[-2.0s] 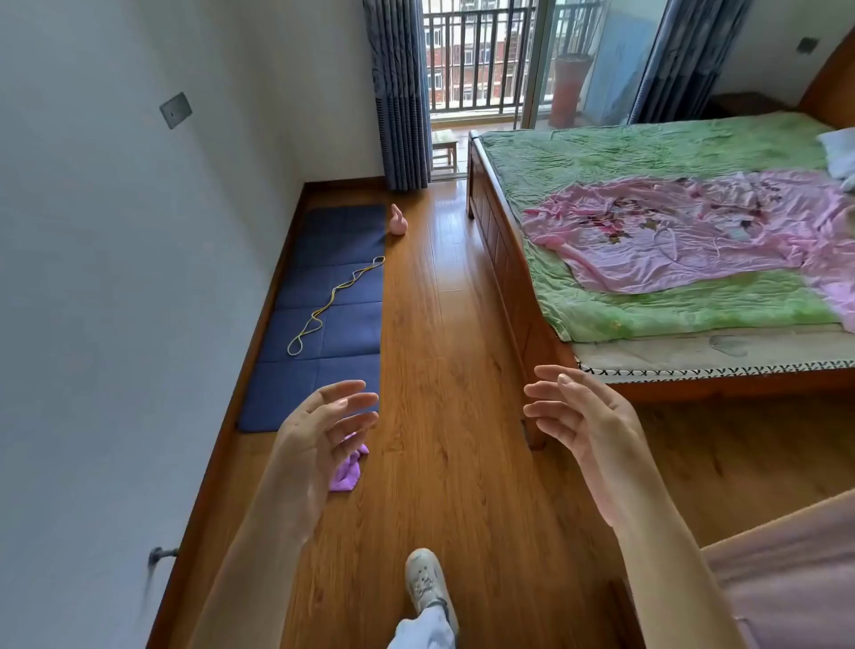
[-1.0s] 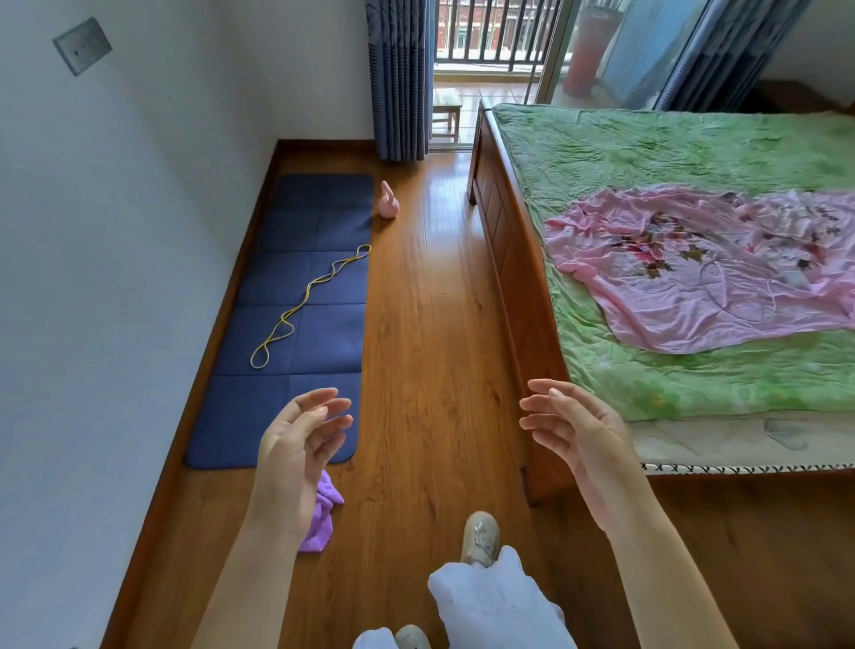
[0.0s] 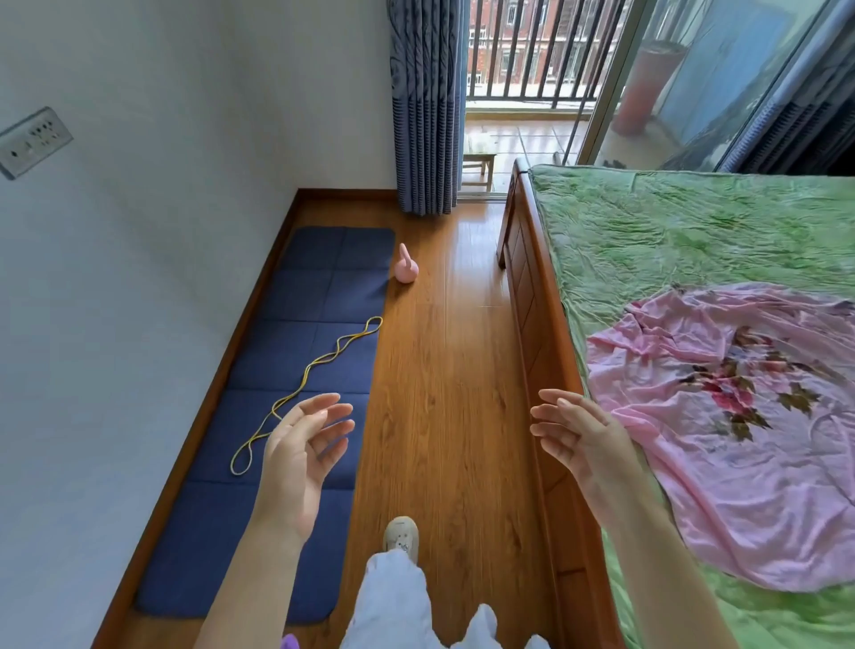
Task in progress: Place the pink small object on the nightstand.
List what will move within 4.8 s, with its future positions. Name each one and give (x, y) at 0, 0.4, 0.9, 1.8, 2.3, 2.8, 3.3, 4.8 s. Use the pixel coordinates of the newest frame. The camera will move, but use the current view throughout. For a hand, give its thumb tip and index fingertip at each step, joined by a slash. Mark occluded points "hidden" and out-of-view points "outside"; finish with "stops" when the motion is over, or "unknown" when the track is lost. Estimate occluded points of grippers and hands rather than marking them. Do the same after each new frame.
left hand: (324, 407)/(340, 395) (324, 246)/(338, 238) (377, 200)/(389, 194) (415, 117)/(424, 110) (404, 73)/(411, 68) (396, 75)/(401, 71) (398, 112)/(400, 108) (392, 237)/(394, 240)
right hand: (557, 402)/(536, 395) (491, 252)/(476, 247) (510, 201)/(499, 194) (532, 113)/(523, 108) (488, 78)/(480, 74) (464, 63)/(458, 61) (439, 94)/(435, 95) (410, 228)/(409, 231)

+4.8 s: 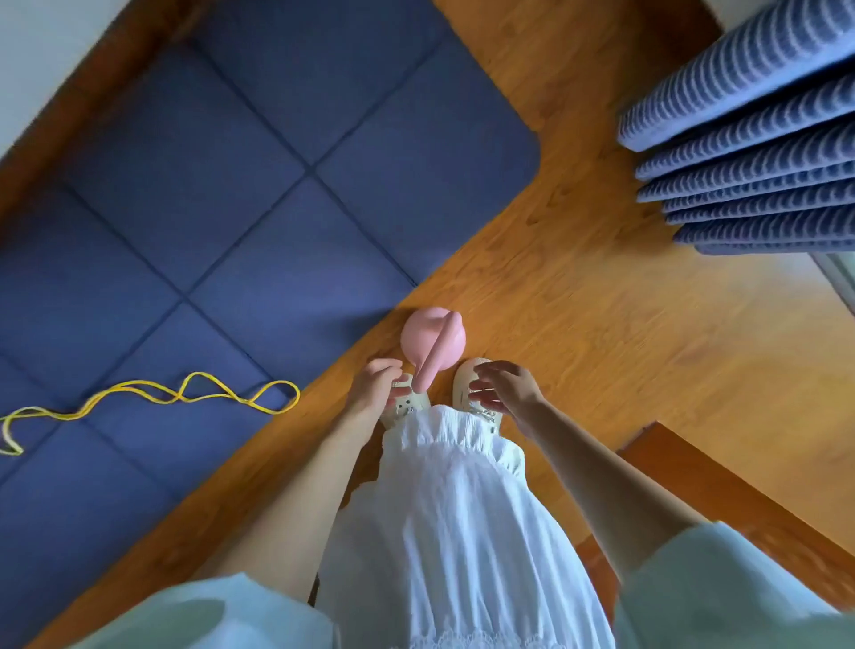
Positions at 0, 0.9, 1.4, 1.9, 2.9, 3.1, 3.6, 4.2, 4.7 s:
left hand: (397, 368)/(406, 363) (464, 341)/(439, 341) (459, 338)/(437, 345) (442, 337)/(414, 343) unknown
right hand: (480, 370)/(471, 369) (496, 322)/(488, 325) (503, 343)/(494, 346) (531, 365)/(519, 367) unknown

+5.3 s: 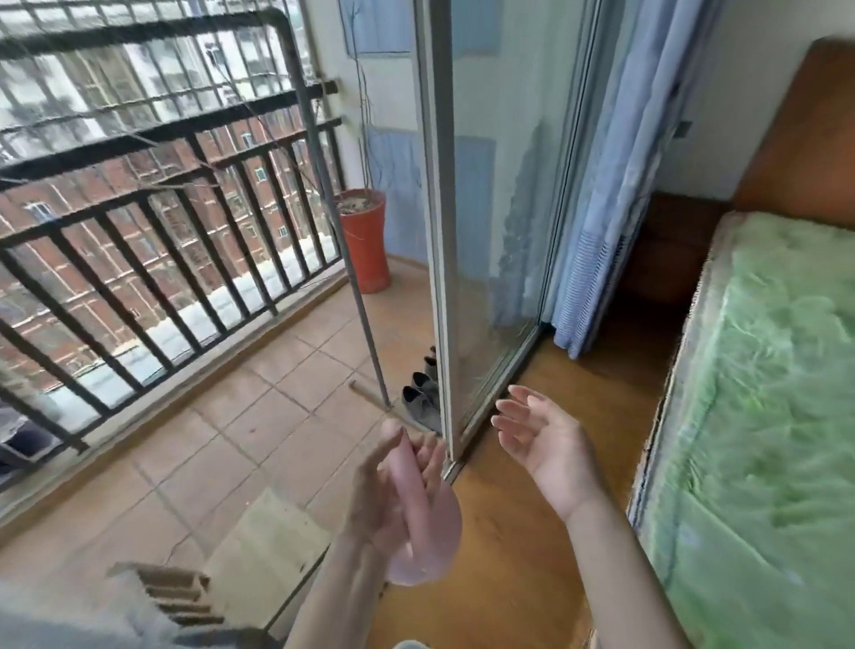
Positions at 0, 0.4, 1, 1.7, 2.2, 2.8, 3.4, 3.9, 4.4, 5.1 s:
pink kettlebell: (423, 519) (481, 431) (608, 298) (650, 214) (674, 197) (705, 182) (693, 149) (681, 143) (691, 142) (657, 155)
left hand: (411, 430)/(433, 439) (487, 355)/(499, 368) (619, 252)/(622, 262) (670, 184)/(672, 193) (687, 164)/(691, 179) (709, 152)/(716, 162) (702, 125)/(705, 135) (692, 114)/(687, 133) (687, 122)/(690, 130) (652, 141)/(656, 144)
right hand: (521, 401)/(506, 391) (591, 368)/(581, 355) (703, 260)/(695, 251) (733, 190)/(727, 184) (755, 173)/(750, 168) (773, 159)/(769, 156) (761, 132)/(756, 132) (739, 124)/(733, 124) (735, 121)/(729, 122) (698, 138)/(693, 139)

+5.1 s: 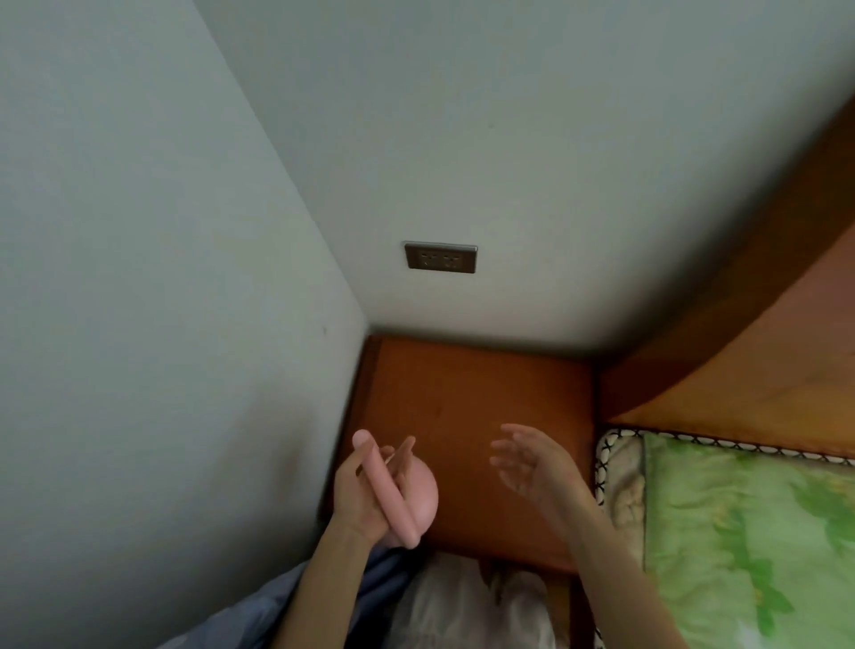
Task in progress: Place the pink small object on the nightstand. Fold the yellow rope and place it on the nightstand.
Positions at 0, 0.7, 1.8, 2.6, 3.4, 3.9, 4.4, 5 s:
pink kettlebell: (403, 494) (376, 392) (385, 360) (385, 360) hidden hidden hidden hidden
left hand: (375, 436)/(390, 449) (383, 357)/(385, 367) (375, 344)/(378, 351) (497, 355)/(532, 370) outside unknown
right hand: (512, 435)/(497, 427) (465, 386)/(454, 382) (481, 408)/(466, 408) (728, 539)/(699, 504) unknown

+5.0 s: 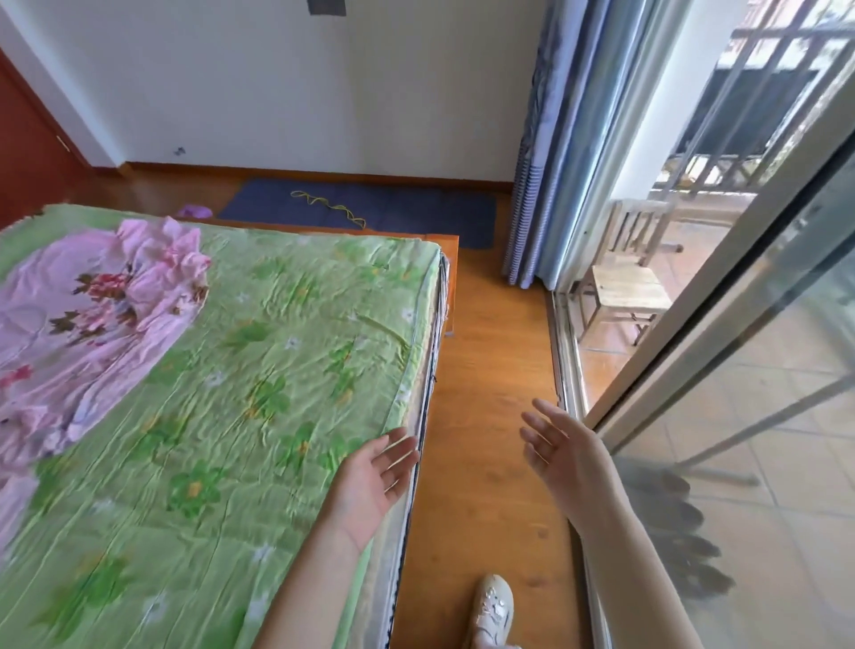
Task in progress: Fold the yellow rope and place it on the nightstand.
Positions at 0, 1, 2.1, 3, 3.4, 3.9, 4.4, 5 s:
left hand: (391, 440)/(411, 433) (461, 185)/(471, 181) (493, 120)/(502, 118) (425, 83)/(430, 81) (380, 94)/(382, 95) (330, 65)/(331, 62) (247, 67)/(250, 66) (185, 71)/(190, 70)
right hand: (539, 414)/(527, 404) (549, 185)/(542, 179) (568, 107)/(563, 103) (468, 66)/(461, 67) (411, 71)/(406, 72) (357, 54)/(352, 57) (289, 48)/(285, 51) (241, 50)/(235, 52)

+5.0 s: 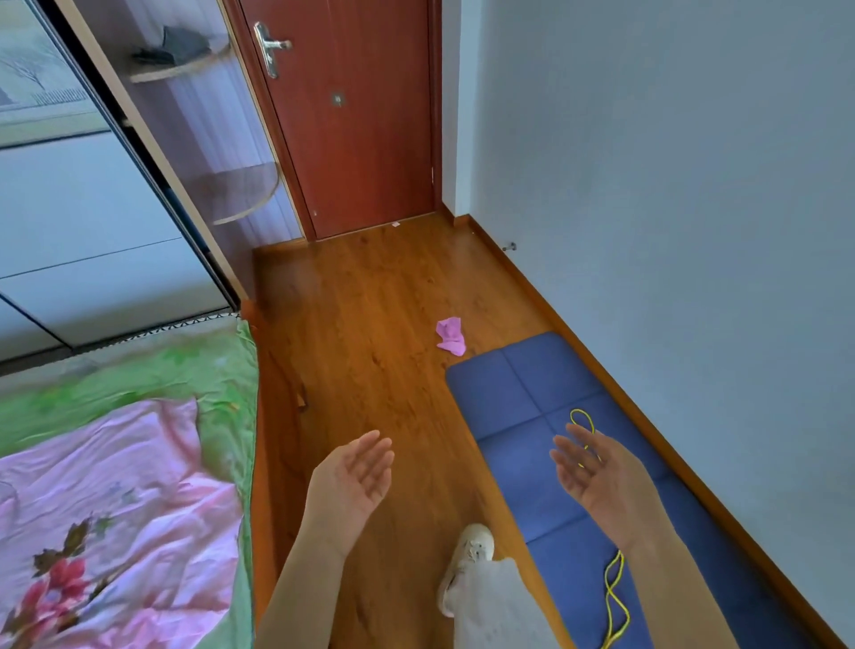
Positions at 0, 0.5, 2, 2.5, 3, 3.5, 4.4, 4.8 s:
yellow rope: (617, 559) (617, 559) (617, 559) (617, 559) (617, 559) (617, 559) (601, 512) (583, 457)
left hand: (358, 443)/(382, 433) (384, 288)/(402, 287) (599, 281)/(605, 285) (574, 358)/(580, 361) (562, 405)/(567, 408) (548, 420)/(554, 422) (563, 420)/(579, 415) (563, 410)/(580, 401)
right hand: (587, 433)/(563, 428) (533, 265)/(518, 264) (659, 343)/(654, 338) (600, 399)/(600, 394) (595, 437)/(595, 434) (599, 439)/(606, 439) (584, 431)/(588, 432) (575, 407)/(575, 406)

